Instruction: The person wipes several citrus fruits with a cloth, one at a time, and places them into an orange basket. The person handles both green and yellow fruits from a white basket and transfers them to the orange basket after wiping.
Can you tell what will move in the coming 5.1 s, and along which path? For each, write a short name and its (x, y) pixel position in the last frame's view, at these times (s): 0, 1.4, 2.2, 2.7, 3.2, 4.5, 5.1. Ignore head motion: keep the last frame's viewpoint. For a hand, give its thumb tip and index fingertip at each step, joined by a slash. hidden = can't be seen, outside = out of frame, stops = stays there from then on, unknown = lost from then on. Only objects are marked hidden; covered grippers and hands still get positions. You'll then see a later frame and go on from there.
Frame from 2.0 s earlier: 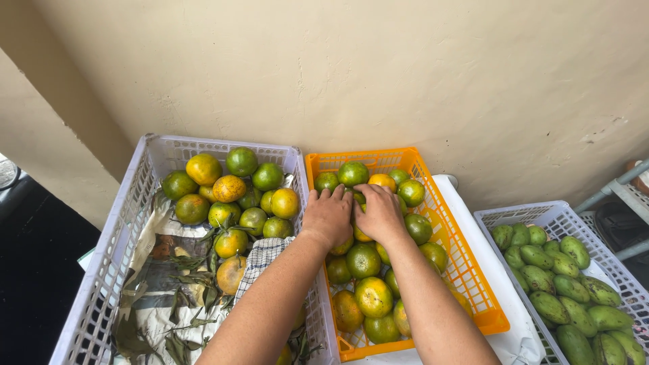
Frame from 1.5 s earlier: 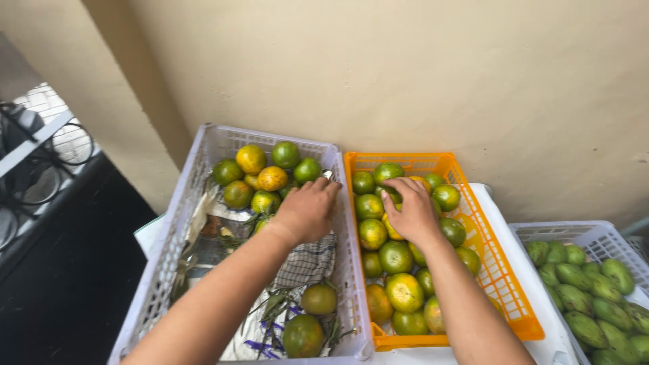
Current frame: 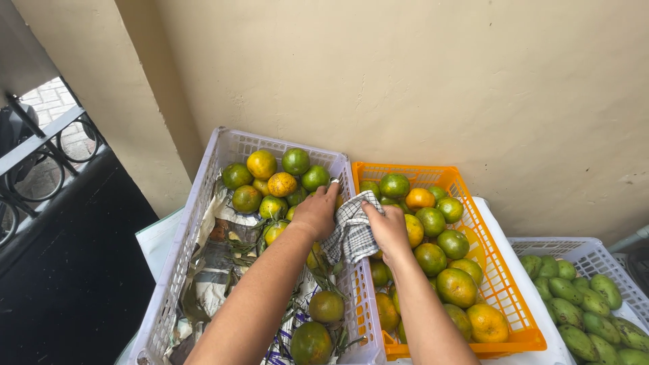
checkered cloth: (355, 227) (366, 210) (344, 216) (354, 226) (361, 234) (351, 221) (349, 204)
yellow-green citrus fruit: (336, 202) (354, 224) (338, 205) (348, 218) (357, 221) (344, 212) (334, 204)
left hand: (325, 217)/(338, 194) (363, 224)/(350, 197) (336, 193)/(336, 188) (354, 211)/(347, 205) (365, 219)/(356, 207) (344, 208)/(346, 196) (355, 197)/(335, 196)
right hand: (366, 208)/(363, 219) (382, 201)/(360, 197) (366, 209)/(353, 181) (372, 205)/(349, 190) (381, 212)/(379, 200) (365, 216)/(358, 189) (345, 216)/(347, 187)

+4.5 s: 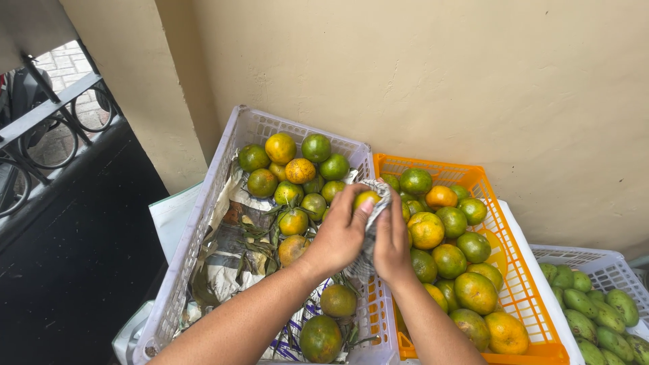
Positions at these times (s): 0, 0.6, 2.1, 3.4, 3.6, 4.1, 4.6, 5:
checkered cloth: (375, 215) (376, 198) (382, 230) (387, 201) (388, 203) (365, 241) (378, 233) (383, 205)
yellow-green citrus fruit: (366, 205) (357, 195) (381, 200) (373, 192) (376, 198) (367, 208) (375, 205) (362, 198)
left hand: (369, 201)/(371, 189) (382, 191)/(358, 187) (379, 217)/(379, 175) (379, 194)/(361, 188) (388, 208)/(370, 180) (356, 187)/(363, 188) (373, 197)/(367, 186) (355, 178)/(356, 184)
right hand: (388, 211)/(382, 182) (369, 210)/(372, 179) (405, 188)/(411, 182) (397, 199)/(394, 173) (406, 202)/(396, 174) (388, 198)/(366, 185) (416, 197)/(386, 208) (391, 202)/(386, 184)

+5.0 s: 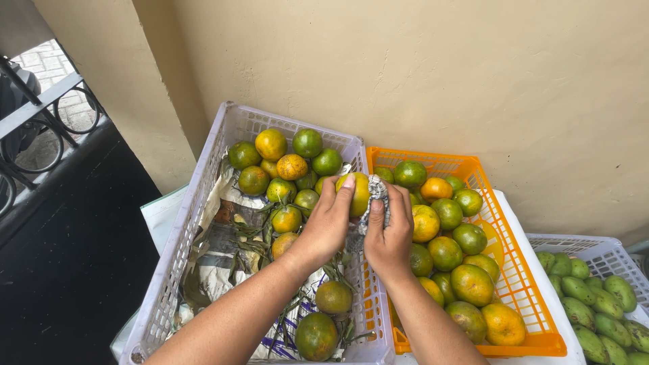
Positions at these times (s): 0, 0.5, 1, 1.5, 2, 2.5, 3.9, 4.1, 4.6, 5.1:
checkered cloth: (375, 201) (361, 197) (381, 199) (384, 207) (363, 199) (365, 219) (369, 216) (367, 248) (380, 196) (380, 218)
yellow-green citrus fruit: (354, 194) (344, 181) (368, 206) (375, 206) (349, 194) (356, 198) (361, 193) (373, 210) (367, 184) (372, 202)
left hand: (346, 174)/(349, 180) (336, 172)/(335, 174) (360, 200)/(363, 188) (370, 221)/(393, 196) (352, 189)/(348, 175) (357, 182)/(352, 181) (359, 198)/(358, 171) (377, 214)/(390, 186) (363, 174)/(369, 181) (371, 211)/(371, 179)
right hand: (384, 197)/(379, 179) (356, 204)/(351, 172) (396, 190)/(372, 187) (404, 195)/(378, 193) (367, 202)/(362, 175) (376, 201)/(374, 173) (388, 196)/(380, 173) (404, 198)/(384, 185) (374, 203)/(387, 175) (396, 194)/(386, 181)

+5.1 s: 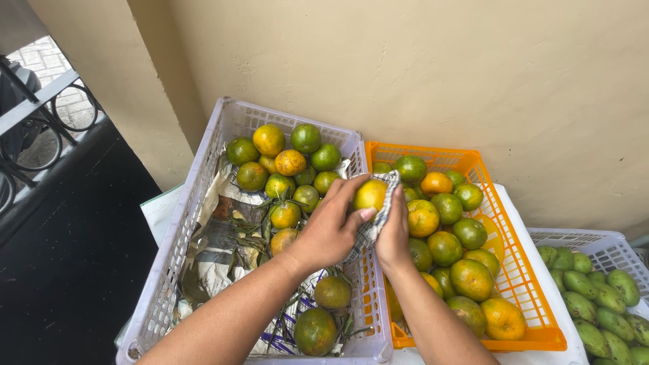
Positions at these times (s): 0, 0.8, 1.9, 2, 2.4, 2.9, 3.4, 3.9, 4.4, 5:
checkered cloth: (379, 213) (371, 221) (377, 189) (382, 200) (366, 197) (377, 200) (361, 190) (365, 202) stops
yellow-green citrus fruit: (370, 197) (372, 195) (358, 191) (365, 197) (350, 188) (362, 201) (346, 184) (359, 191) stops
left hand: (369, 206)/(369, 173) (367, 200)/(357, 172) (359, 188)/(358, 172) (366, 195)/(368, 174) (344, 177)/(349, 168) (363, 195)/(369, 175) (352, 177)/(352, 174) (337, 176)/(352, 188) (345, 175)/(356, 187) (338, 170)/(352, 184)
right hand: (395, 188)/(386, 176) (407, 190)/(398, 182) (380, 199)/(382, 175) (394, 193)/(383, 173) (374, 190)/(373, 167) (389, 190)/(371, 176) (358, 194)/(361, 166) (377, 197)/(378, 164) (368, 195)/(372, 169) (370, 193)/(367, 169)

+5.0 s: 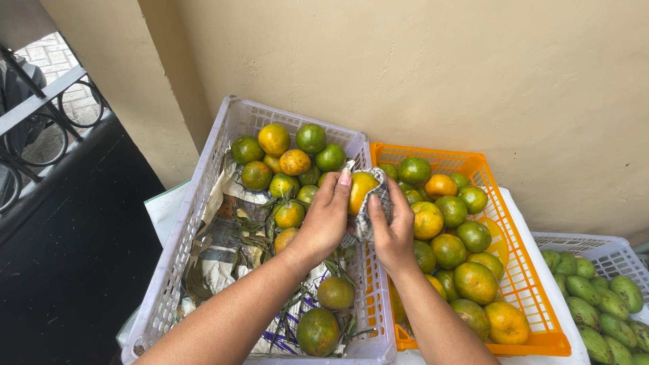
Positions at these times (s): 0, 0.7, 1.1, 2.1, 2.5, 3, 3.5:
checkered cloth: (372, 205) (373, 204) (379, 209) (370, 220) (376, 208) (371, 205) (386, 198)
yellow-green citrus fruit: (361, 192) (361, 188) (365, 200) (367, 192) (369, 198) (360, 188) (373, 211)
left hand: (344, 172)/(358, 186) (346, 172)/(359, 176) (371, 208)/(384, 184) (351, 183)/(364, 162) (359, 188)/(370, 173) (338, 170)/(342, 166) (366, 206)/(382, 191)
right hand: (376, 195)/(374, 171) (366, 199)/(377, 172) (393, 189)/(378, 176) (391, 191)/(382, 167) (388, 190)/(375, 169) (391, 193)/(384, 178) (400, 197)/(383, 180)

